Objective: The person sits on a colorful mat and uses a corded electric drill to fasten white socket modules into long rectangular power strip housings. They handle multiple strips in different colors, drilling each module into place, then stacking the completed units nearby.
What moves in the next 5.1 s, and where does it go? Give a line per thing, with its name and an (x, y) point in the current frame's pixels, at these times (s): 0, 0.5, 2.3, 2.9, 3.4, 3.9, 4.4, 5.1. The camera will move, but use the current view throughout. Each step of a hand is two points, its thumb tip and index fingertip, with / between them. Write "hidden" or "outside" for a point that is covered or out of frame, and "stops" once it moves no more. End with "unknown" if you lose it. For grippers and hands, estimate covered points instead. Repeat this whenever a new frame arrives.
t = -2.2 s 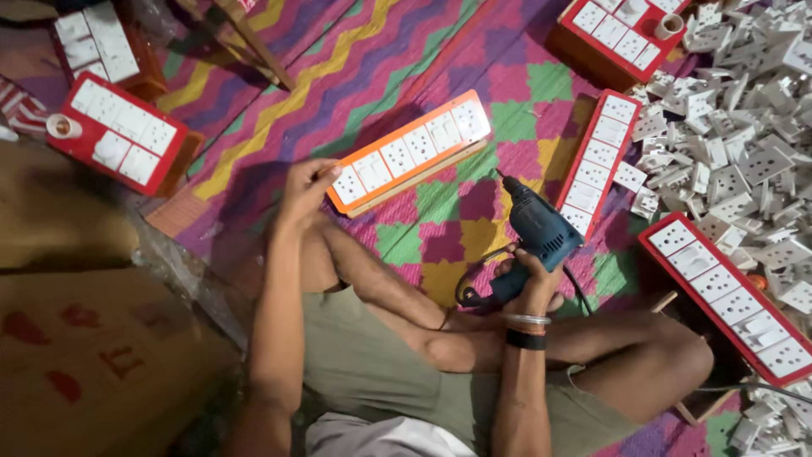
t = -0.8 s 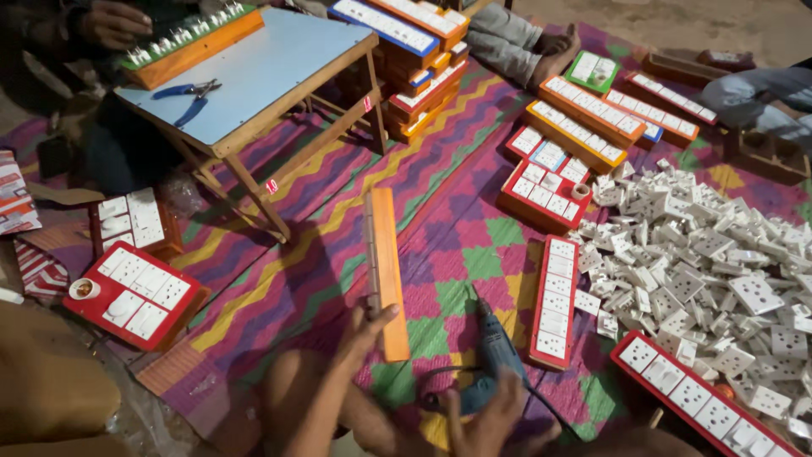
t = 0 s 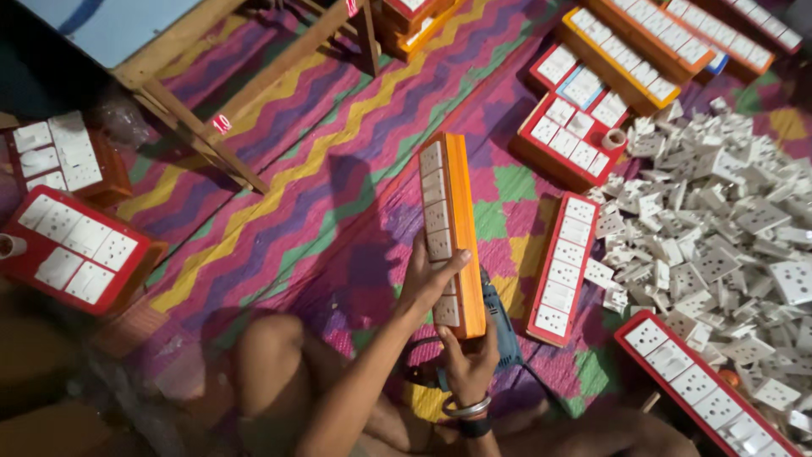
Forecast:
orange power strip: (452, 235) (440, 232) hidden (624, 51) (624, 51) (624, 51) (624, 51) hidden
blue corded electric drill: (499, 333) (499, 333) (499, 333) (499, 333) (534, 330) (525, 344) (522, 337) (587, 356)
long red power strip: (563, 268) (563, 268) (563, 268) (580, 236) (426, 302) (424, 281) (417, 285) (423, 279)
left hand: (465, 252)/(439, 219) (462, 227)/(443, 210) (502, 236)/(487, 217) (489, 226)/(475, 207) (451, 287)/(401, 253) (442, 293)/(422, 240) (431, 302)/(422, 257) (432, 302)/(425, 253)
right hand: (443, 327)/(472, 304) (446, 297)/(471, 279) (563, 40)/(560, 59) (555, 264)/(576, 266) (497, 357)/(529, 336) (515, 368)/(547, 363) (549, 358)/(512, 343) (577, 378)/(567, 359)

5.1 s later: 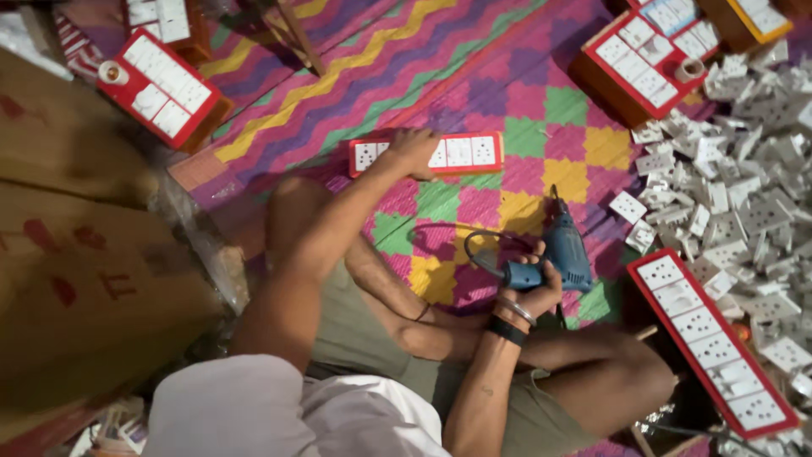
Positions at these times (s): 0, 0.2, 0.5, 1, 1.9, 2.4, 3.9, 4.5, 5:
blue corded electric drill: (565, 251) (549, 250) (549, 253) (518, 214) (521, 209) (517, 208) (495, 210) (489, 207) (483, 208)
long red power strip: (426, 155) (429, 146) (432, 148) (442, 145) stops
left hand: (433, 182)/(437, 136) (436, 170)/(441, 119) (441, 165)/(451, 116) (467, 150)/(468, 123) (483, 138)/(497, 120) (477, 143)/(494, 121) (460, 139)/(467, 122) (459, 145)/(464, 130) (449, 146)/(462, 122)
right hand: (547, 266)/(544, 251) (540, 265)/(536, 247) (538, 266)/(533, 249) (483, 244)/(523, 230) (483, 236)/(516, 223) (481, 237)/(516, 223) (466, 236)/(498, 219) (461, 237)/(495, 218) (458, 238)/(489, 220)

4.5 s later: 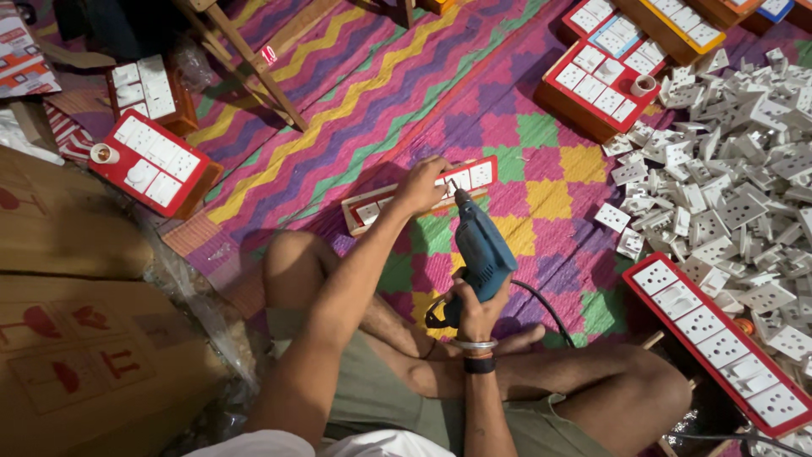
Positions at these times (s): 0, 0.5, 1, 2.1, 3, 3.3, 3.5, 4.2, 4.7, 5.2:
blue corded electric drill: (481, 249) (475, 249) (469, 251) (455, 255) (430, 261) (427, 258) (427, 258) (418, 261) (408, 265) (409, 267)
left hand: (446, 186)/(448, 172) (436, 189)/(445, 165) (434, 189)/(435, 172) (418, 199)/(419, 184) (399, 204)/(399, 187) (400, 205)/(398, 187) (396, 208)/(399, 186) (389, 208)/(390, 192) (374, 212)/(376, 195) (371, 210)/(377, 199)
right hand: (459, 280)/(490, 256) (456, 281)/(484, 259) (450, 283)/(475, 259) (439, 289)/(463, 263) (426, 302)/(448, 250) (425, 300)/(445, 248) (423, 298)/(447, 248) (420, 301)/(439, 250) (413, 309)/(429, 252) (413, 308)/(429, 254)

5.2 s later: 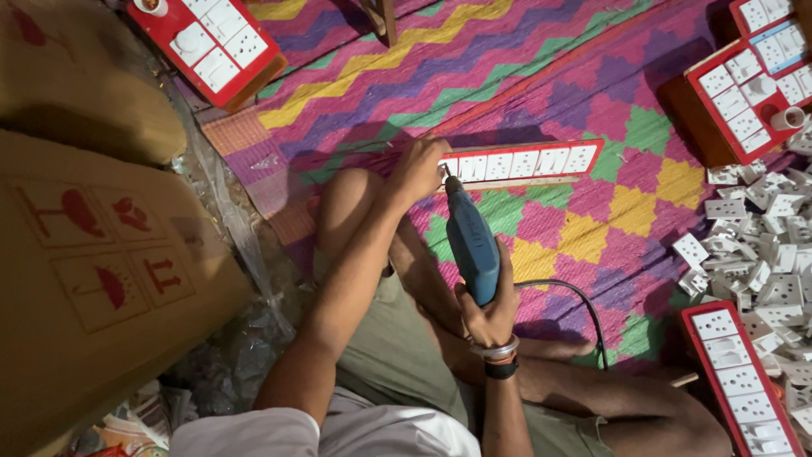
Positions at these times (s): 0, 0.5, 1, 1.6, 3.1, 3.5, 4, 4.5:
blue corded electric drill: (472, 245) (468, 245) (461, 241) (592, 275) (578, 262) (577, 261) (574, 259) (571, 256)
long red power strip: (511, 165) (510, 165) (506, 164) (490, 150) (478, 160) (466, 161) (476, 160) (475, 162)
left hand: (438, 164)/(448, 154) (437, 165)/(447, 155) (435, 166)/(444, 158) (541, 141)/(549, 105) (526, 169)/(533, 132) (499, 194)/(520, 141) (524, 168)/(540, 152) (520, 170)/(536, 155)
right hand: (462, 287)/(499, 239) (461, 288)/(494, 238) (456, 284)/(489, 233) (575, 289)/(571, 281) (551, 281)/(571, 265) (552, 280)/(569, 263) (548, 282)/(568, 266) (545, 281)/(562, 264)

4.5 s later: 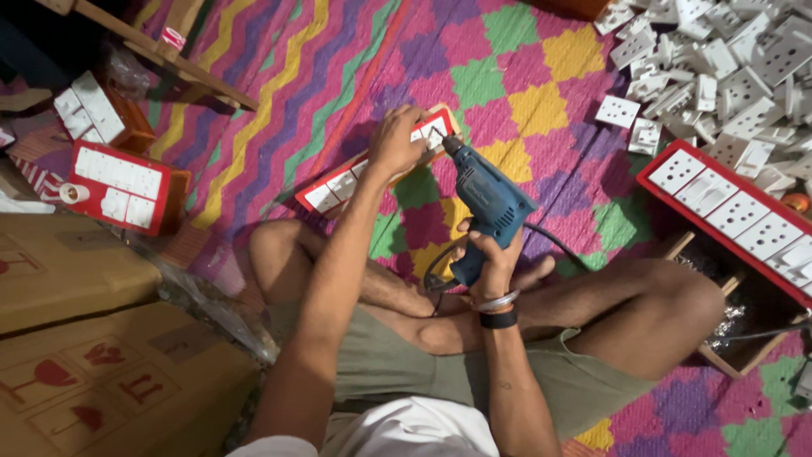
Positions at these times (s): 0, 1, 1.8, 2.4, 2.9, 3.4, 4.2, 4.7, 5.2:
blue corded electric drill: (488, 197) (487, 200) (472, 210) (474, 209) (469, 206) (463, 210) (454, 215) (449, 209) (443, 217)
long red power strip: (378, 163) (378, 170) (384, 165) (383, 169) (382, 167) (385, 164) (394, 160) (394, 161) (402, 160)
left hand: (422, 141)/(425, 119) (421, 145)/(422, 123) (413, 151)/(412, 131) (412, 153)/(411, 132) (410, 152)/(411, 132) (407, 155)/(403, 135) (394, 162)/(391, 146) (390, 170)/(389, 150) (378, 174)/(378, 160)
right hand: (475, 236)/(489, 207) (474, 226)/(488, 206) (458, 248)/(461, 214) (464, 248)/(463, 215) (457, 244)/(467, 217) (453, 256)/(456, 219) (447, 260)/(449, 225) (445, 254)/(448, 227) (439, 261)/(438, 225)

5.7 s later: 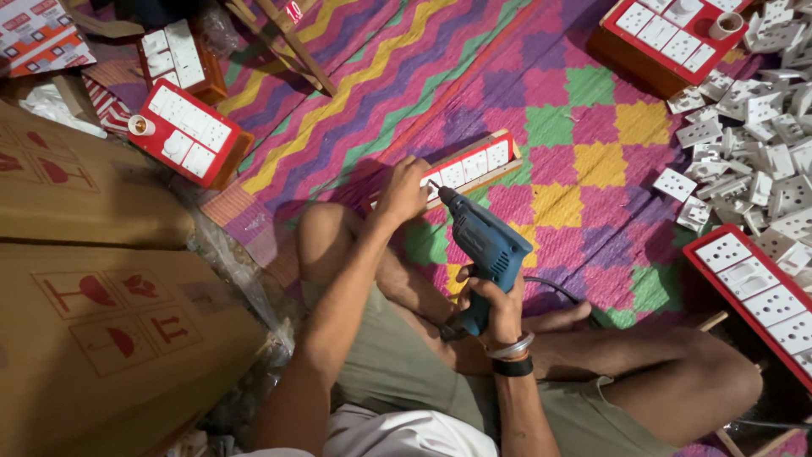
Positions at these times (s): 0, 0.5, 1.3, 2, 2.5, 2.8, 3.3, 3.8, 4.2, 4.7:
blue corded electric drill: (488, 245) (477, 248) (475, 243) (474, 241) (466, 243) (460, 247) (449, 246) (446, 249) (494, 239) (624, 270)
left hand: (427, 186)/(428, 172) (413, 196)/(415, 170) (416, 195)/(412, 177) (408, 200)/(412, 174) (411, 201)/(403, 183) (405, 204)/(402, 182) (397, 204)/(391, 185) (392, 196)/(390, 176) (402, 192)/(398, 188) (373, 178)/(372, 187)
right hand: (475, 284)/(475, 255) (465, 290)/(465, 260) (466, 288)/(466, 257) (464, 286)/(465, 255) (453, 286)/(453, 267) (451, 289)/(457, 266) (443, 293)/(444, 261) (436, 292)/(435, 283) (488, 285)/(493, 245) (607, 283)/(618, 264)

